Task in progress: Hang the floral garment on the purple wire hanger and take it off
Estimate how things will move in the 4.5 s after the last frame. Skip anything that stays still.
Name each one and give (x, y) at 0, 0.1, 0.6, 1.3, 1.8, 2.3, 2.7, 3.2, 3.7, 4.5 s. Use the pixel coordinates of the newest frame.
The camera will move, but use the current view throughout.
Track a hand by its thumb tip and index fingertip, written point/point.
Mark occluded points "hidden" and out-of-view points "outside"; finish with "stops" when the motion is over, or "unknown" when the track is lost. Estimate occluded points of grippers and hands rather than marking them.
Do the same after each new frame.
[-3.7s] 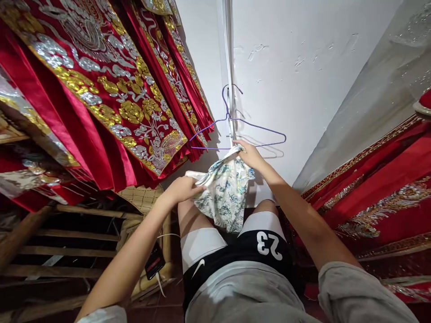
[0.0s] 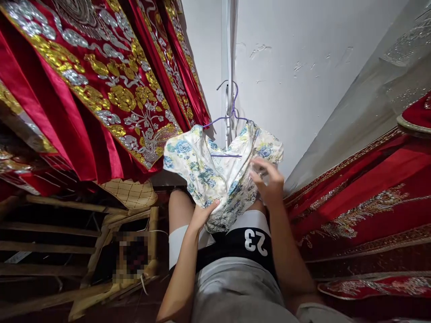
white and blue floral garment: (222, 175) (221, 174) (219, 172) (224, 167) (229, 174) (227, 164) (232, 185) (232, 199) (219, 190) (220, 180)
left hand: (219, 201)/(210, 187) (222, 202)/(211, 187) (216, 199)/(205, 188) (227, 202)/(229, 205) (231, 138)/(234, 138) (170, 152)/(173, 151) (202, 176)/(202, 180) (228, 172)/(230, 161) (192, 184)/(185, 190) (182, 147)/(179, 150)
right hand: (251, 174)/(247, 166) (237, 188)/(236, 199) (227, 195)/(231, 205) (238, 140)/(238, 146) (234, 137)/(234, 147) (233, 182)/(233, 190) (231, 197)/(234, 207) (231, 178)/(228, 177) (243, 159)/(235, 157) (258, 167)/(248, 163)

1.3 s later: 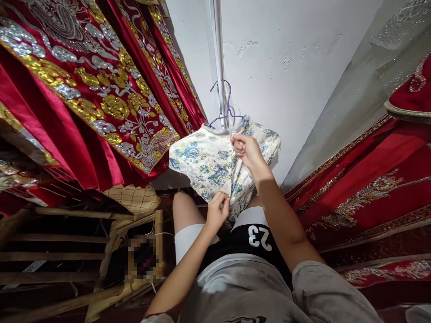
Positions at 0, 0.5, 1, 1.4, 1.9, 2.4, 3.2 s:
white and blue floral garment: (222, 165) (227, 172) (225, 161) (231, 182) (231, 195) (219, 188) (219, 178)
left hand: (228, 199)/(231, 202) (225, 135)/(228, 135) (169, 155)/(171, 153) (201, 175)/(202, 179) (226, 170)/(227, 159) (192, 184)/(186, 190) (178, 148)/(176, 152)
right hand: (233, 137)/(234, 143) (229, 134)/(229, 145) (232, 179)/(233, 187) (231, 194)/(235, 203) (228, 175)/(226, 174) (241, 156)/(233, 154) (256, 163)/(246, 160)

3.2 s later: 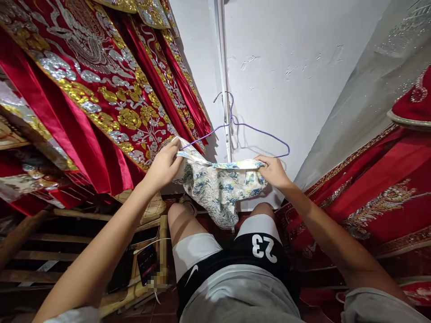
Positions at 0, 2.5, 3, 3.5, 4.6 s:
white and blue floral garment: (222, 186) (215, 181) (221, 182) (213, 183) (225, 171)
purple wire hanger: (232, 136) hidden hidden (219, 135) (219, 135)
right hand: (260, 171)/(250, 167) (243, 193)/(230, 182) (230, 198)/(236, 197) (222, 207)/(224, 215) (226, 135)/(225, 147)

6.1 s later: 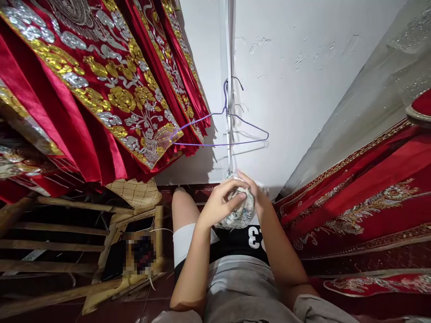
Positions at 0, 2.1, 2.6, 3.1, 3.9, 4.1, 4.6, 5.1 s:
white and blue floral garment: (237, 205) (228, 169) (218, 169) (229, 155) (219, 166) (226, 159) (222, 173) (221, 170)
purple wire hanger: (224, 125) hidden (223, 115) (198, 109) (242, 123) (233, 117) (230, 126) (230, 126)
right hand: (231, 177)/(231, 187) (269, 129)/(273, 134) (262, 146)/(256, 146) (278, 105)/(248, 116) (256, 155)/(266, 126) (249, 142)/(260, 109) (235, 191)/(235, 201) (231, 198)/(234, 205)

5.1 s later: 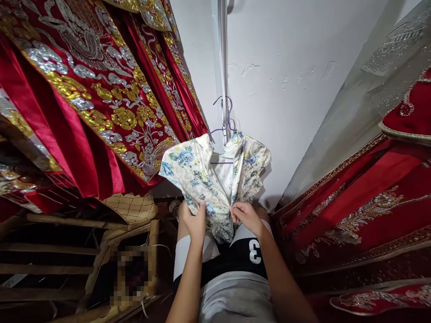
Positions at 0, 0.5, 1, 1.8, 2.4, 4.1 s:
white and blue floral garment: (218, 181) (228, 175) (225, 176) (224, 174) (232, 215) (232, 188)
left hand: (205, 202)/(194, 197) (229, 214)/(229, 219) (230, 213)/(230, 215) (165, 162)/(168, 164) (228, 200)/(230, 203) (200, 143)/(195, 152)
right hand: (228, 210)/(233, 218) (224, 211)/(226, 220) (229, 146)/(230, 155) (232, 189)/(233, 197) (237, 182)/(219, 193) (274, 163)/(277, 140)

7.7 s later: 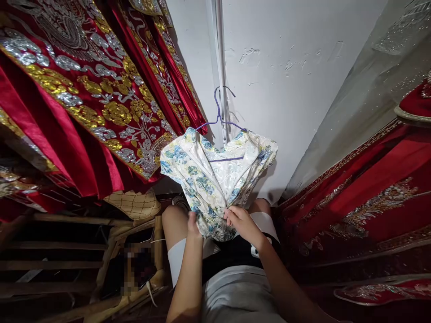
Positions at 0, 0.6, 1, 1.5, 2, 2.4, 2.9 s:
white and blue floral garment: (218, 181) (224, 175) (228, 171) (225, 177) (230, 170) (231, 185) (234, 206)
right hand: (225, 210)/(226, 222) (229, 201)/(228, 208) (227, 135)/(223, 143) (230, 149)/(229, 157) (233, 189)/(231, 196) (231, 195)/(231, 203) (231, 188)/(227, 185)

